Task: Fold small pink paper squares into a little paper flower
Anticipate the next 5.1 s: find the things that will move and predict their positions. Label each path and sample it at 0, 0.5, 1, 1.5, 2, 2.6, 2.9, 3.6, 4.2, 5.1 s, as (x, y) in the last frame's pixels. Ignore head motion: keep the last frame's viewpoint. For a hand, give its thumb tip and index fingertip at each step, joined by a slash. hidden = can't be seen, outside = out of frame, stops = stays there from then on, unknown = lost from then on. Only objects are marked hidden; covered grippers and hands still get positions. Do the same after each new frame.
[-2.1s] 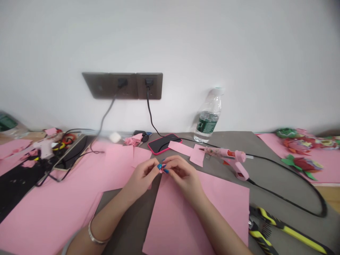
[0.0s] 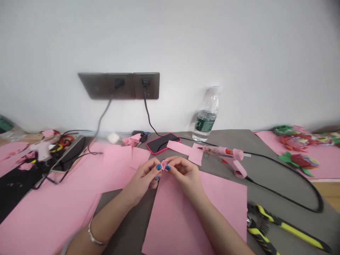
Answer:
left hand: (163, 164)/(159, 173) (161, 166)/(157, 173) (163, 163)/(160, 167) (164, 166)/(167, 163) (165, 168)/(164, 168) (164, 166)/(162, 168) (163, 169)/(165, 172) (162, 169)/(168, 166) (164, 170)/(169, 169) (163, 162)/(163, 164)
right hand: (166, 165)/(168, 169) (166, 167)/(162, 168) (167, 166)/(162, 170) (170, 164)/(168, 168) (168, 166)/(168, 171) (166, 168)/(166, 172) (164, 168)/(165, 174) (167, 163)/(167, 168) (166, 164)/(171, 172) (167, 165)/(166, 162)

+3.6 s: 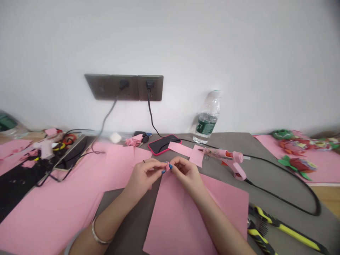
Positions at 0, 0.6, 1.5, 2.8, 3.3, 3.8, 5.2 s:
left hand: (164, 169)/(169, 167) (166, 170)/(170, 169) (165, 162)/(165, 164) (164, 167)/(168, 168) (166, 166)/(168, 166) (165, 169)/(168, 170) (164, 163)/(166, 164)

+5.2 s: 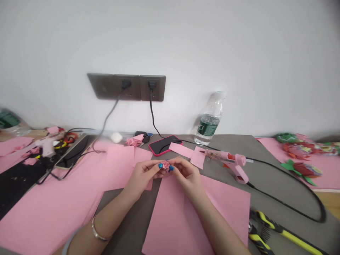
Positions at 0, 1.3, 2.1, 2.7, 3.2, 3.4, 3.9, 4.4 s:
small pink paper flower: (165, 166) (161, 162) (164, 168) (165, 169) (146, 152) (146, 155) (145, 159) (143, 164)
left hand: (164, 164)/(167, 164) (162, 165)/(162, 159) (166, 169)/(168, 166) (166, 169)/(168, 165) (147, 153)/(149, 150) (146, 155)/(148, 153) (163, 174)/(167, 166) (167, 231)/(172, 198)
right hand: (171, 165)/(167, 164) (176, 161)/(171, 160) (168, 165)/(167, 168) (167, 165)/(169, 171) (172, 161)/(171, 161) (173, 161)/(170, 162) (182, 170)/(181, 175) (206, 240)/(197, 216)

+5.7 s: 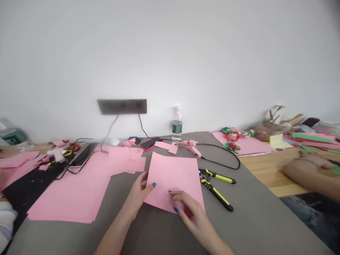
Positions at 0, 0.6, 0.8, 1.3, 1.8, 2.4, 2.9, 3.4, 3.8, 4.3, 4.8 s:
large pink paper sheet: (174, 180) (162, 196) (157, 185) (162, 188) (159, 187) (147, 192) (161, 202) (154, 208) (169, 197) (160, 204) (164, 211)
left hand: (155, 180)/(151, 171) (144, 174)/(148, 168) (136, 165)/(137, 160) (138, 173)/(141, 174) (148, 173)/(152, 177) (126, 178)/(131, 181) (142, 184)/(139, 190) (144, 185)/(137, 182) (131, 188)/(123, 195) (140, 178)/(154, 184) (141, 210)/(149, 175)
right hand: (177, 206)/(171, 203) (175, 168)/(173, 170) (176, 166)/(172, 168) (180, 167)/(182, 172) (159, 171)/(154, 177) (188, 173)/(189, 176) (171, 167)/(174, 174) (170, 170)/(169, 180) (189, 166)/(187, 174) (185, 171)/(177, 174) (180, 170)/(179, 167)

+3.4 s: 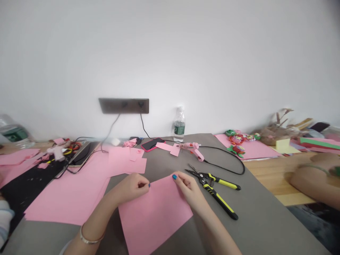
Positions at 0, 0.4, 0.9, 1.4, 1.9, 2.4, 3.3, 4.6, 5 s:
large pink paper sheet: (154, 212) (170, 201) (161, 209) (164, 216) (164, 198) (160, 196) (159, 218) (155, 216) (168, 213)
left hand: (145, 188)/(138, 185) (130, 190)/(123, 198) (140, 181)/(154, 188) (141, 214)/(150, 177) (139, 172)/(142, 170) (142, 180)/(143, 186) (144, 196)/(140, 205) (142, 189)/(141, 200) (137, 191)/(131, 205)
right hand: (172, 174)/(171, 184) (192, 170)/(189, 178) (188, 175)/(179, 178) (183, 174)/(180, 170) (181, 175)/(176, 171) (181, 179)/(175, 176) (186, 186)/(182, 195) (174, 184)/(176, 193) (185, 182)/(191, 192)

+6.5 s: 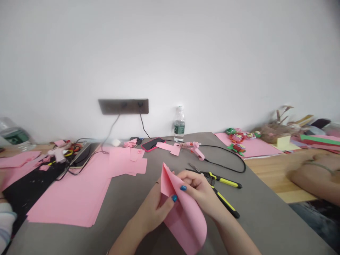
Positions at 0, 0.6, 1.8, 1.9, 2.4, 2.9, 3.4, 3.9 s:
large pink paper sheet: (184, 214) (167, 190) (157, 181) (157, 180) (157, 179) (154, 179) stops
left hand: (176, 195)/(175, 178) (145, 159)/(138, 173) (155, 163)/(150, 169) (155, 164)/(150, 169) (156, 163)/(152, 170) (149, 159)/(144, 161) (148, 153)/(146, 158) (149, 156)/(149, 158)
right hand: (178, 184)/(175, 186) (197, 161)/(197, 166) (155, 162)/(160, 166) (154, 162)/(160, 166) (154, 160)/(160, 166) (155, 156)/(161, 162) (155, 153)/(161, 161) (156, 153)/(161, 160)

